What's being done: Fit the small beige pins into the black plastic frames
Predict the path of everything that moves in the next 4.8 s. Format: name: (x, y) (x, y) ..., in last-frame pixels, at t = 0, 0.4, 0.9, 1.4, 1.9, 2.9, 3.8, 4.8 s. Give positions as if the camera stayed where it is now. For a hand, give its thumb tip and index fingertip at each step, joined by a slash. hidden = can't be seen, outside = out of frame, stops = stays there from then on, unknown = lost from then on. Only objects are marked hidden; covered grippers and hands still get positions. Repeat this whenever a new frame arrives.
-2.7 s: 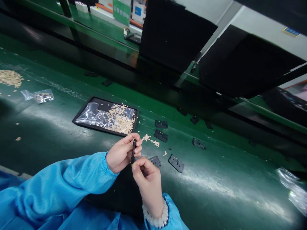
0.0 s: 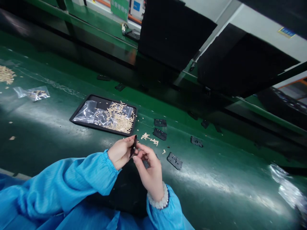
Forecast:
black plastic frame: (193, 115) (193, 115) (197, 119) (198, 120) (196, 144) (151, 163) stops
small beige pin: hidden hidden hidden hidden hidden hidden (138, 148) (130, 137)
right hand: (136, 157)/(137, 145) (137, 154)/(137, 145) (186, 114)/(188, 109) (196, 120)/(199, 119) (193, 146)/(197, 137) (172, 145)/(168, 147) (138, 149)/(136, 152) (133, 140)/(128, 139)

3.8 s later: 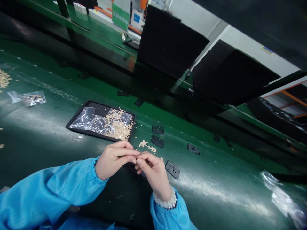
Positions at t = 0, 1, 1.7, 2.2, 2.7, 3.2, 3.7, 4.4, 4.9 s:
black plastic frame: hidden hidden hidden hidden hidden hidden hidden (182, 127) (160, 167)
small beige pin: (137, 157) (129, 145) (122, 140) (118, 136) (127, 135) (134, 134) (178, 146) (199, 159) (172, 174)
left hand: (136, 156)/(140, 153) (124, 148)/(129, 151) (115, 133)/(114, 136) (114, 137)/(118, 138) (117, 134)/(119, 137) (131, 132)/(132, 137) (166, 122)/(164, 120) (179, 127)/(179, 128) (163, 155)/(160, 154)
right hand: (136, 159)/(134, 162) (132, 149)/(127, 148) (124, 133)/(119, 131) (122, 139)/(117, 137) (133, 129)/(131, 132) (135, 134)/(134, 136) (180, 145)/(178, 150) (200, 161)/(197, 165) (179, 177)/(173, 179)

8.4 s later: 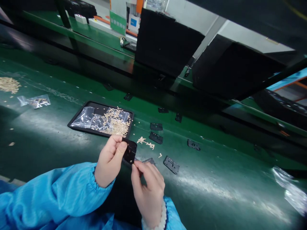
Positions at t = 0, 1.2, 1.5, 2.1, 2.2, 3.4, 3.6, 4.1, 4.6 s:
black plastic frame: (129, 151) (135, 150) (134, 150) (136, 147) (140, 141) (166, 111) stops
left hand: (126, 144)/(124, 144) (136, 146)/(135, 149) (136, 147)/(134, 150) (137, 143)/(137, 148) (136, 138)/(137, 143) (152, 142)/(153, 145) (145, 141)/(146, 144) (136, 142)/(137, 143) (141, 146)/(138, 149)
right hand: (136, 167)/(132, 164) (140, 155)/(138, 152) (140, 156)/(137, 152) (143, 153)/(137, 149) (149, 143)/(144, 140) (159, 149)/(155, 151) (150, 149)/(149, 149) (153, 150)/(151, 150) (141, 153)/(139, 150)

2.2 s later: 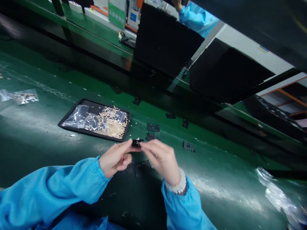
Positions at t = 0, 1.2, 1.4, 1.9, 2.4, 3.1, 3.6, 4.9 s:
black plastic frame: (137, 144) (165, 113) stops
small beige pin: hidden hidden hidden hidden (137, 147) (129, 147) (118, 140) (109, 126)
left hand: (133, 140)/(134, 144) (149, 143)/(150, 147) (142, 143)/(143, 145) (132, 143)/(133, 144) (138, 148)/(135, 151) (125, 148)/(126, 152) (113, 140)/(117, 143) (105, 127)/(107, 130)
right hand: (146, 146)/(141, 142) (156, 151)/(152, 153) (147, 151)/(146, 151) (149, 151)/(148, 152) (138, 155)/(135, 152) (133, 150)/(131, 151) (124, 140)/(119, 142) (122, 122)/(122, 125)

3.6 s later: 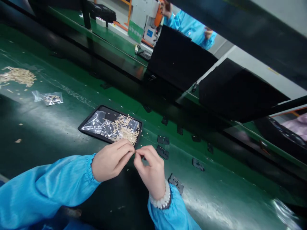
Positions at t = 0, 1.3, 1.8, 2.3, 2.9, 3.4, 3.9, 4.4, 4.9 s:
black plastic frame: (196, 138) (196, 138) (204, 140) (209, 141) (150, 150) (142, 156) (138, 161) stops
small beige pin: (135, 151) (126, 137) (131, 138) (135, 139) (145, 156) (144, 162) (130, 169) stops
left hand: (130, 151)/(134, 155) (123, 137)/(124, 140) unknown
right hand: (140, 152)/(135, 154) (138, 133)/(137, 136) (189, 136)/(188, 133) (205, 139)/(207, 138) (151, 156)/(148, 154) (147, 161)/(146, 170) (134, 167)/(133, 182) (133, 166)/(132, 179) (133, 167)/(132, 179)

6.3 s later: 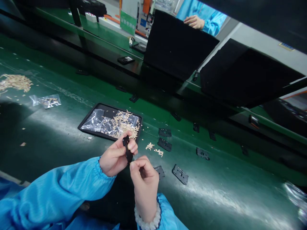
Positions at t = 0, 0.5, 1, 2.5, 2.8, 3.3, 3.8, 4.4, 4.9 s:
black plastic frame: (128, 149) (128, 149) (129, 151) (135, 155) (135, 156) (161, 128) (182, 118) stops
black plastic frame: (176, 116) (176, 116) (176, 116) (176, 116) (176, 116) (176, 116) (197, 123) (199, 151) (169, 166)
left hand: (132, 145)/(131, 135) (132, 144)/(128, 138) (129, 145)/(126, 139) (138, 151)/(137, 148) (136, 153)/(137, 150) (137, 147)/(139, 150) (149, 151)/(150, 157) (164, 154)/(163, 155) (154, 144)/(152, 145)
right hand: (132, 162)/(132, 172) (134, 162)/(132, 171) (142, 168)/(137, 163) (139, 159)/(134, 155) (133, 165)/(132, 154) (165, 131)/(161, 127) (194, 124)/(196, 122) (190, 155)/(191, 150) (169, 158)/(163, 155)

